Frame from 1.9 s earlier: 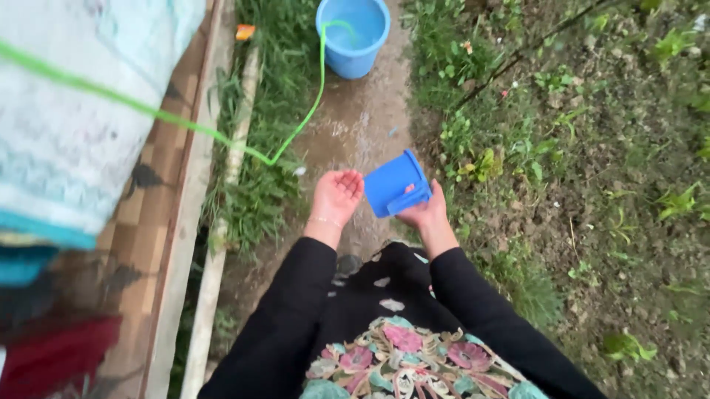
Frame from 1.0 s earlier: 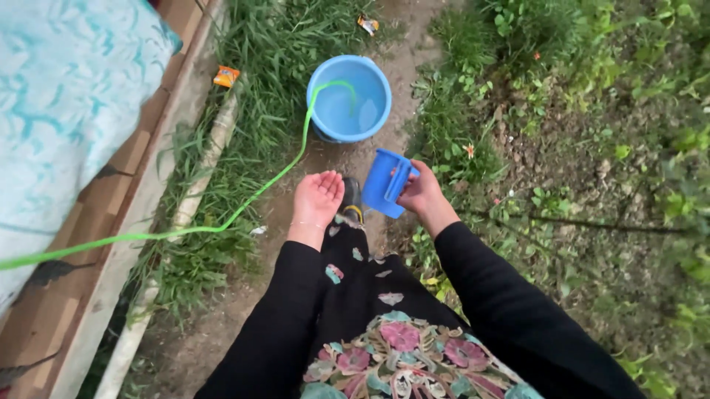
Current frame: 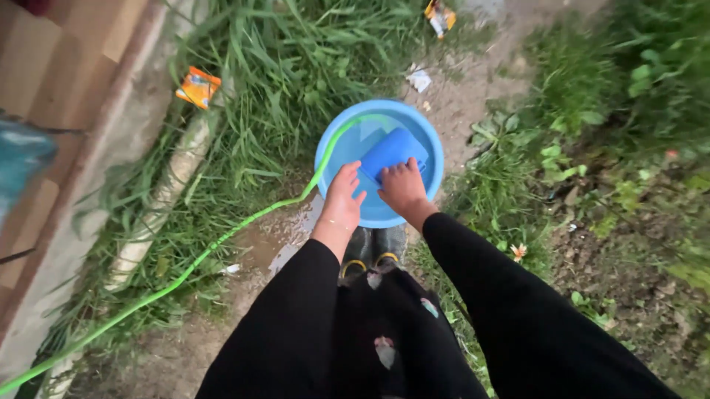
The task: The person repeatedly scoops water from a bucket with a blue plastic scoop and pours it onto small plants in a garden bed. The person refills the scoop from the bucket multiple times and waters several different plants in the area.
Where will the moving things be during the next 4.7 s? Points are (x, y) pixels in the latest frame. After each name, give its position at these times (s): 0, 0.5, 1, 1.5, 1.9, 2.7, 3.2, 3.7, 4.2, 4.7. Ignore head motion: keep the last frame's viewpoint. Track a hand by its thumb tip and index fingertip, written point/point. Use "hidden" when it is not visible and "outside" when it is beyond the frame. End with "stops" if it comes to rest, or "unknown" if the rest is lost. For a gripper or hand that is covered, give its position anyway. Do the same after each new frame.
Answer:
blue plastic scoop with handle: (394, 156) (391, 153) (379, 174) (386, 186) (400, 185) outside outside outside outside outside
left hand: (359, 158)/(351, 162) (360, 156)/(354, 163) (354, 173)/(349, 175) (373, 190)/(345, 187) (380, 188)/(337, 167) outside outside outside outside outside
right hand: (382, 192)/(390, 176) (379, 182)/(394, 170) (394, 171)/(401, 171) (410, 197)/(414, 201) (440, 196)/(443, 196) outside outside outside outside outside

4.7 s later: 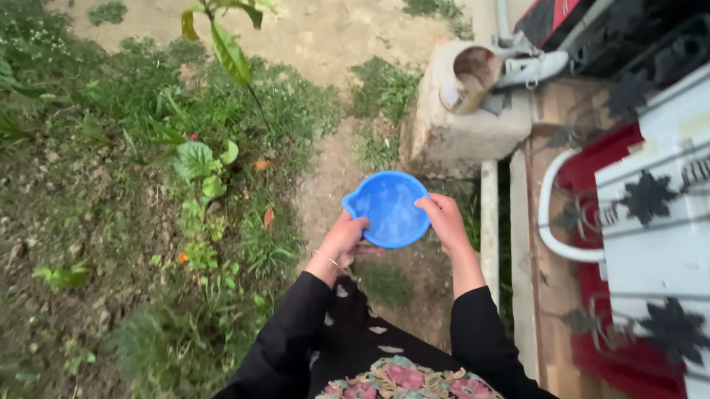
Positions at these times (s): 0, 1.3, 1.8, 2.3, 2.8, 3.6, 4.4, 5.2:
blue plastic scoop with handle: (390, 209) outside outside outside outside outside outside outside
left hand: (369, 227)/(364, 209) outside outside outside outside outside outside outside
right hand: (416, 204)/(416, 208) outside outside outside outside outside outside outside

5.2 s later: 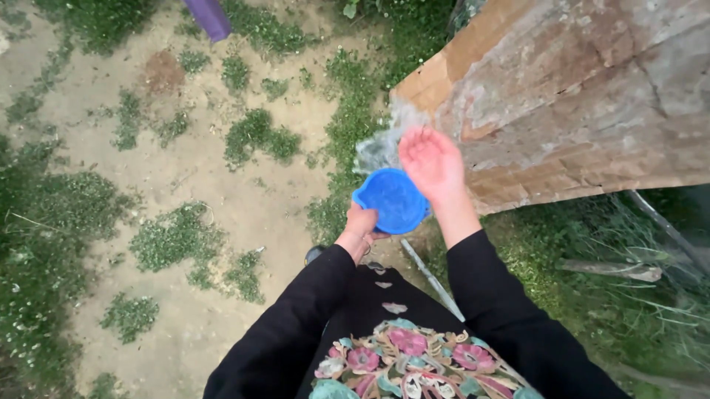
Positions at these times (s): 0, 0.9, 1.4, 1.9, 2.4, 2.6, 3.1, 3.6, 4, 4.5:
blue plastic scoop with handle: (392, 201) (382, 186) (390, 185) (379, 183) (387, 183) (380, 182) (376, 181) stops
left hand: (381, 215)/(370, 194) (382, 200)/(375, 181) (377, 195)/(368, 180) (373, 190)/(362, 171) (382, 193)/(366, 178) (377, 196)/(366, 180) (367, 190)/(355, 177) (378, 188)/(362, 179) (359, 194)/(345, 174) (375, 195)/(363, 181)
right hand: (432, 132)/(427, 132) (409, 164)/(404, 166) (422, 124)/(416, 124) (408, 113)/(403, 107) (393, 166)/(388, 165) (409, 100)/(404, 92) (390, 177)/(385, 172) (380, 176)/(372, 169) (401, 85)/(397, 74) (385, 178)/(382, 177)

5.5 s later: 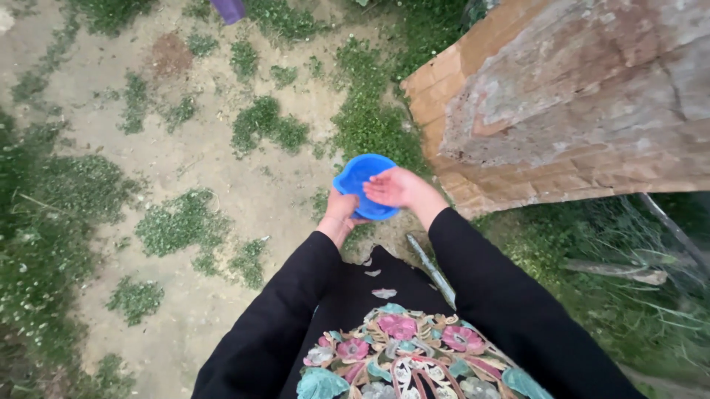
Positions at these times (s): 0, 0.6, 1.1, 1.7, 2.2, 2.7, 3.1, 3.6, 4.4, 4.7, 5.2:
blue plastic scoop with handle: (369, 186) (345, 191) (337, 203) (344, 205) (325, 201) (323, 193) (308, 173) (272, 156) (246, 135) (242, 120) (219, 86)
left hand: (359, 207)/(348, 179) (338, 207)/(321, 187) (338, 226)/(316, 201) (340, 220)/(320, 204) (320, 217)/(301, 203) (313, 201)/(301, 192) (298, 179)/(290, 172) (267, 170)/(247, 164) (240, 148)/(225, 143) (235, 135)/(224, 129) (216, 106)/(200, 97)
right hand: (376, 177)/(370, 180) (368, 170)/(375, 175) (345, 190)/(335, 193) (359, 201)/(364, 210) (327, 189)/(321, 195) (305, 129)/(297, 127) (318, 171)/(312, 175) (272, 113)/(264, 108) (260, 114)/(254, 111) (258, 113)/(255, 110) (247, 89)/(240, 93)

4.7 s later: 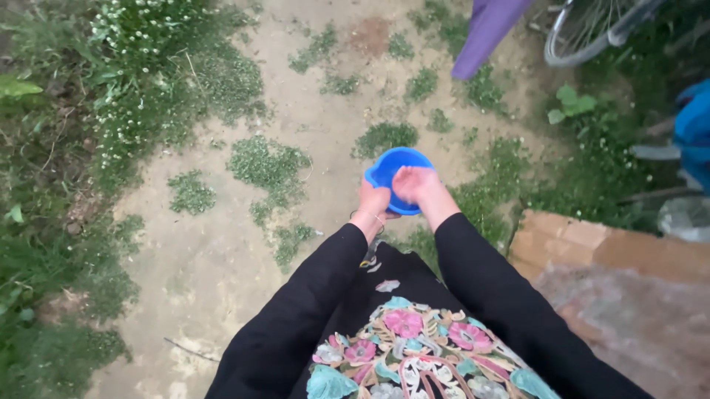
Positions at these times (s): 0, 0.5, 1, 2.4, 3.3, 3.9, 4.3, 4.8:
blue plastic scoop with handle: (401, 181) (408, 145) (378, 106) (317, 27) outside outside (265, 7) (230, 14)
left hand: (386, 189)/(379, 173) (393, 158)/(385, 138) (370, 118)/(357, 106) (305, 37)/(295, 32) outside outside/(240, 2) (260, 26)/(241, 18) (227, 19)/(205, 24)
right hand: (407, 169)/(408, 166) (414, 141)/(406, 138) (386, 51)/(380, 47) outside outside outside (271, 43)/(265, 42) outside

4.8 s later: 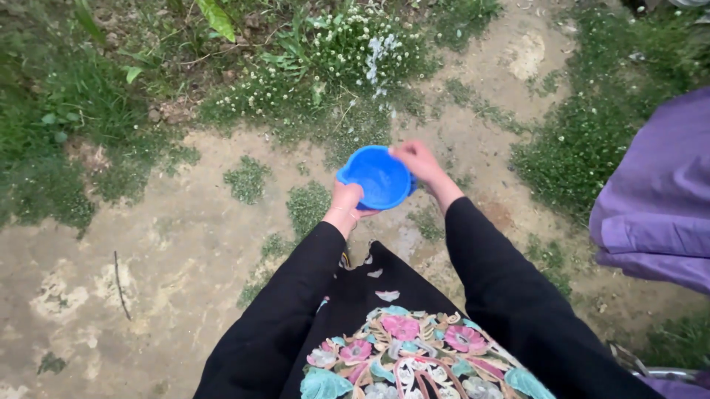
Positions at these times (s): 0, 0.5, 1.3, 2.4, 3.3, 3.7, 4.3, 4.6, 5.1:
blue plastic scoop with handle: (376, 177) (404, 165) (448, 68) (413, 74) (389, 71) (372, 153) (328, 204) (269, 212) (124, 230)
left hand: (365, 191)/(351, 166) (350, 169)/(349, 170) (312, 177)/(316, 176) (306, 178)/(306, 178) (304, 190)/(304, 188) (305, 207)/(305, 205) (269, 230)/(270, 229) (203, 243)/(205, 241) (122, 290)/(126, 286)
right hand: (386, 154)/(395, 154) (401, 147)/(415, 165) (434, 66)/(454, 71) (392, 93)/(409, 90) (375, 112)/(389, 97) (386, 124)/(383, 135) (326, 178)/(327, 187) (261, 183)/(268, 191) (109, 191)/(118, 211)

